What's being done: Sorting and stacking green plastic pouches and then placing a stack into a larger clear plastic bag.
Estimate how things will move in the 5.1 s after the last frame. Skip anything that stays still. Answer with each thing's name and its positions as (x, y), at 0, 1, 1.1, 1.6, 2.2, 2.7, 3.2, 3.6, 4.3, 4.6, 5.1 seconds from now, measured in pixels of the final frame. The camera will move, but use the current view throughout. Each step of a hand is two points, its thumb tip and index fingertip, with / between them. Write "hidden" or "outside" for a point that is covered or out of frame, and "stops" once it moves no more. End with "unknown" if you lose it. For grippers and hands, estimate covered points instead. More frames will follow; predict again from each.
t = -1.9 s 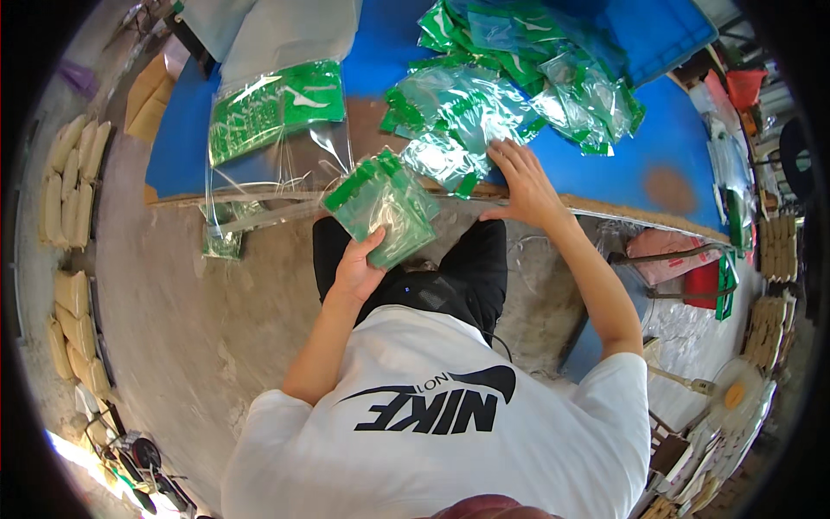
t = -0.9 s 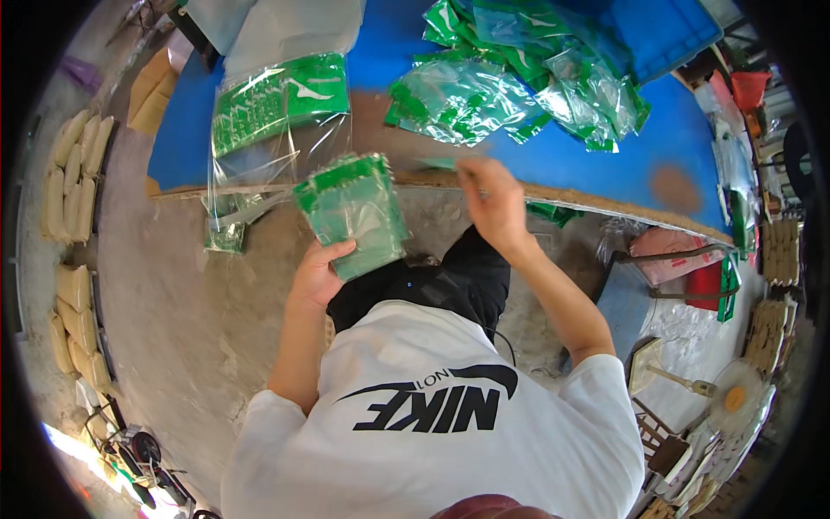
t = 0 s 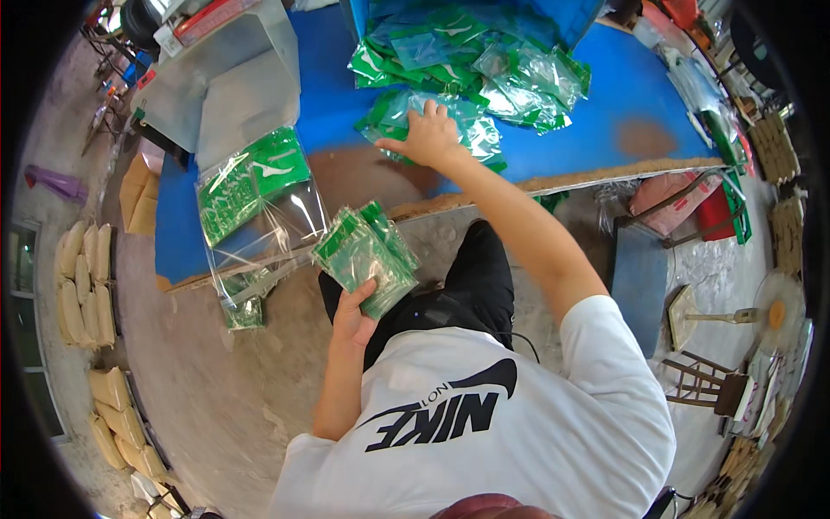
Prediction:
stack of green plastic pouches: (366, 257) (360, 252) (357, 250) (374, 245) (359, 245) (363, 255) (358, 247) (356, 245) (376, 257) (378, 246) (358, 253)
small heap of green and clear pouches: (434, 130) (434, 145) (433, 147) (432, 153) (427, 148) (426, 155) (425, 146) (425, 148) (433, 160) (432, 158) (446, 157)
left hand: (373, 283)/(371, 259) (365, 275)/(365, 253) (360, 272)/(362, 252) (372, 272)/(370, 250) (363, 268)/(361, 247) (351, 283)/(361, 257) (355, 273)/(360, 248) (355, 272)/(361, 249) (367, 283)/(380, 259) (372, 272)/(381, 251) (357, 280)/(359, 256)
right hand: (385, 142)/(417, 111) (411, 199)/(414, 164) (406, 230)/(397, 205) (406, 139)/(412, 112) (405, 187)/(404, 159) (417, 231)/(419, 182) (405, 192)/(409, 147) (409, 180)/(421, 140) (416, 271)/(409, 210) (409, 212)/(412, 179) (419, 218)/(403, 214)

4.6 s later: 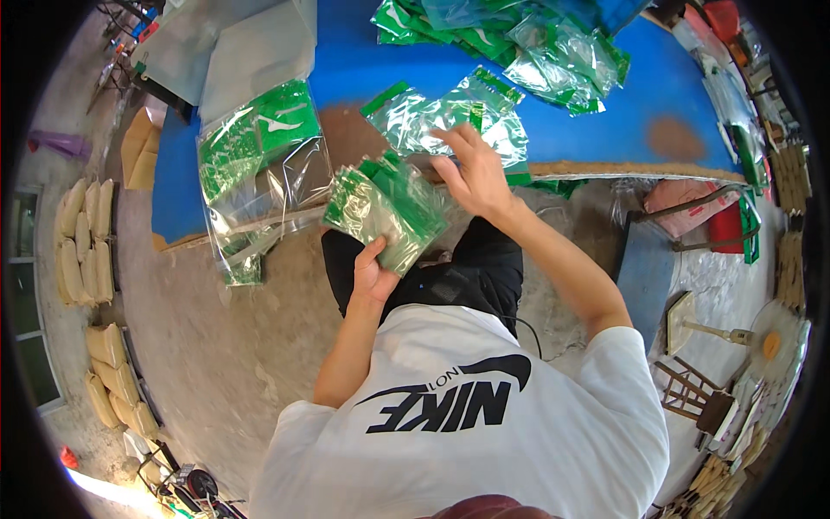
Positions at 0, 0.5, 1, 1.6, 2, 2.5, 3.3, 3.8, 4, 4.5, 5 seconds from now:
stack of green plastic pouches: (386, 211) (364, 217) (354, 203) (364, 201) (362, 211) (366, 211) (392, 198) (379, 196) (372, 190) (389, 115) (387, 121)
small heap of green and clear pouches: (454, 123) (472, 125) (472, 125) (474, 128) (457, 128) hidden hidden hidden hidden hidden hidden
single green-topped clear pouch: hidden hidden hidden hidden (466, 120) (473, 135) (550, 85) hidden hidden hidden hidden
left hand: (377, 239)/(389, 217) (362, 247)/(365, 220) (350, 242)/(355, 217) (355, 242)/(364, 216) (347, 255)/(359, 226) (354, 254)/(376, 218) (380, 230)/(384, 206) (370, 235)/(378, 210) (387, 223)/(378, 193) (407, 159)/(385, 105) (406, 145)/(354, 92)
right hand: (423, 179)/(429, 144) (433, 186)/(416, 181) (410, 201)/(403, 180) (460, 152)/(478, 130) (437, 181)/(425, 174) (464, 135)/(452, 129) (517, 80)/(548, 70) (411, 149)/(420, 123) (389, 206)/(414, 117) (409, 158)/(421, 98) (398, 152)/(412, 95)

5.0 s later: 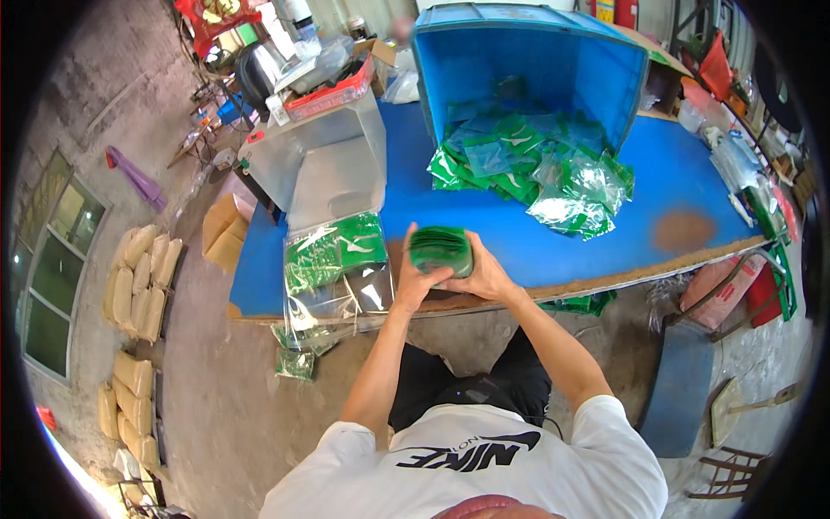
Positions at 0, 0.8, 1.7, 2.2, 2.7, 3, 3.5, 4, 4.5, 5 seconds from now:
stack of green plastic pouches: (440, 252) (456, 258) (474, 286) (460, 325) (468, 317) (452, 335) (461, 328) (441, 362) stops
left hand: (453, 271)/(416, 226) (461, 289)/(425, 236) (445, 273)/(431, 248) (429, 283)/(423, 271) (356, 317)/(338, 290) (335, 307)/(328, 283) (425, 314)/(450, 301) (452, 346)/(465, 344) (446, 354)/(456, 350) (453, 356)/(460, 351)
right hand: (447, 277)/(459, 232) (464, 271)/(470, 234) (469, 297)/(478, 258) (449, 328)/(451, 294) (485, 293)/(466, 295) (452, 320)/(448, 313) (459, 321)/(485, 290) (500, 305)/(483, 305) (476, 315)/(468, 317) (479, 314)/(468, 317)

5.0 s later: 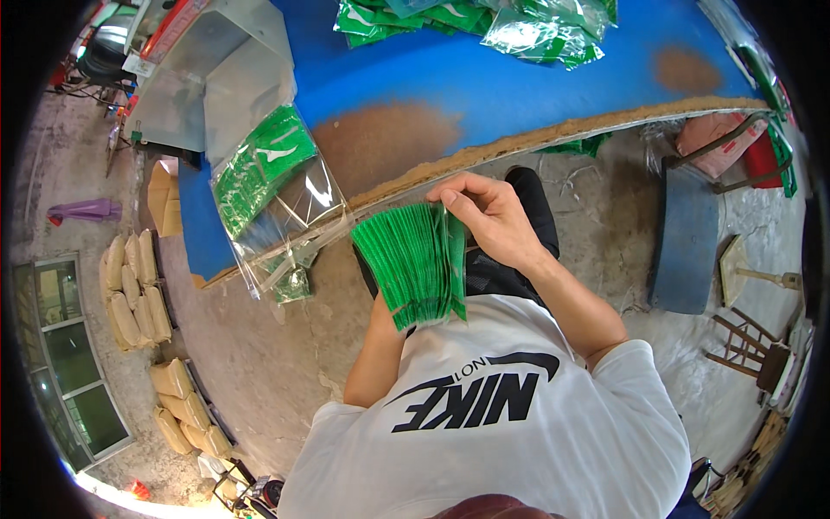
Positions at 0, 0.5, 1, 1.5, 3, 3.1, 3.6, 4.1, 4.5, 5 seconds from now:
stack of green plastic pouches: (412, 262) (411, 262) (410, 263) (409, 260) (432, 262) (433, 261) (436, 257) (434, 256) (439, 258) (441, 260)
left hand: (431, 249)/(439, 237) (429, 242)/(438, 234) (430, 235)/(445, 238) (422, 231)/(442, 235) (435, 249)/(449, 235) (435, 251)/(449, 235) (431, 243)/(445, 229) (427, 238)/(444, 230) (435, 240)/(454, 230) (434, 236)/(456, 234)

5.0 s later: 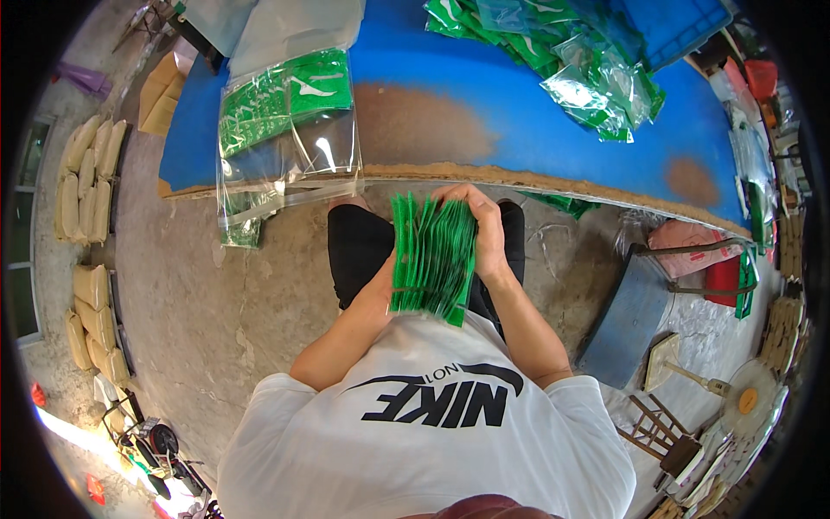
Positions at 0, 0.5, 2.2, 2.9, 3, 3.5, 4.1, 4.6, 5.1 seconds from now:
stack of green plastic pouches: (432, 257) (433, 258) (419, 222) (381, 167) (419, 153) (392, 166) (426, 128) (425, 115) (416, 108)
large clear plastic bag of green pouches: (288, 122) (288, 122) (288, 122) (311, 122) (315, 123) (338, 127) (369, 125) (410, 128) (419, 133)
left hand: (431, 233)/(449, 239) (425, 228)/(451, 237) (342, 190)/(305, 160) (345, 109)/(339, 99) (354, 107)/(348, 97) (386, 112)/(379, 108) (465, 96)/(456, 91) (355, 76)/(363, 80) (376, 132)/(364, 96)
right hand: (473, 197)/(444, 209) (459, 197)/(427, 200) (433, 203)/(424, 190) (387, 133)/(380, 135) (423, 124)/(417, 129) (380, 131)/(370, 135) (431, 104)/(391, 107) (461, 82)/(408, 87) (424, 94)/(408, 118)

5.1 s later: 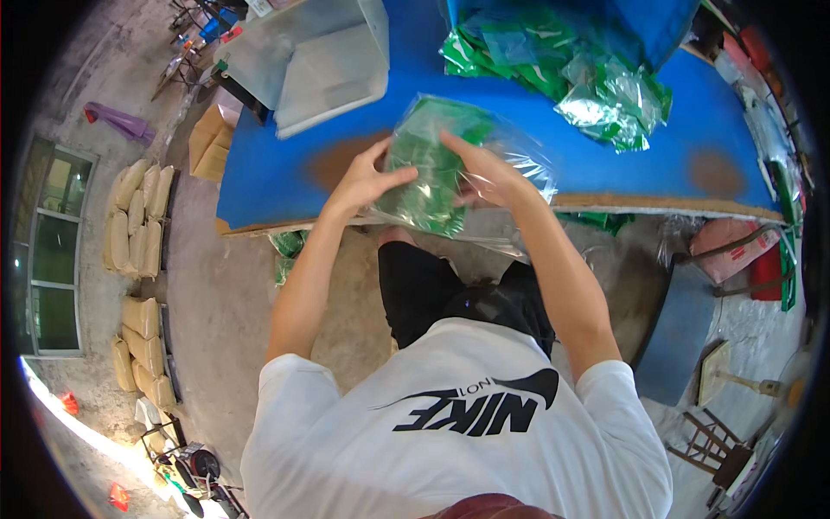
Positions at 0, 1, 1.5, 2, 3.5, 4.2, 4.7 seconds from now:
large clear plastic bag of green pouches: (454, 171) (459, 184) (446, 185) (452, 191) (370, 158) (351, 150) (342, 160)
large heap of green and clear pouches: (568, 75) (568, 75) (568, 75) (567, 76) (556, 91) (558, 114) (558, 114)
green-topped clear pouch: hidden hidden hidden hidden (480, 72) (450, 116) (436, 200)
left hand: (415, 174)/(401, 142) (419, 178)/(409, 142) (413, 174)/(415, 123) (462, 206)/(458, 149) (368, 166)/(360, 123) (395, 193)/(393, 168) (442, 222)/(449, 212)
right hand: (452, 136)/(442, 159) (472, 183)/(481, 203) (451, 170)/(450, 181) (598, 85)/(634, 76) (512, 49)/(538, 32) (436, 157)/(444, 127) (470, 212)/(472, 206)

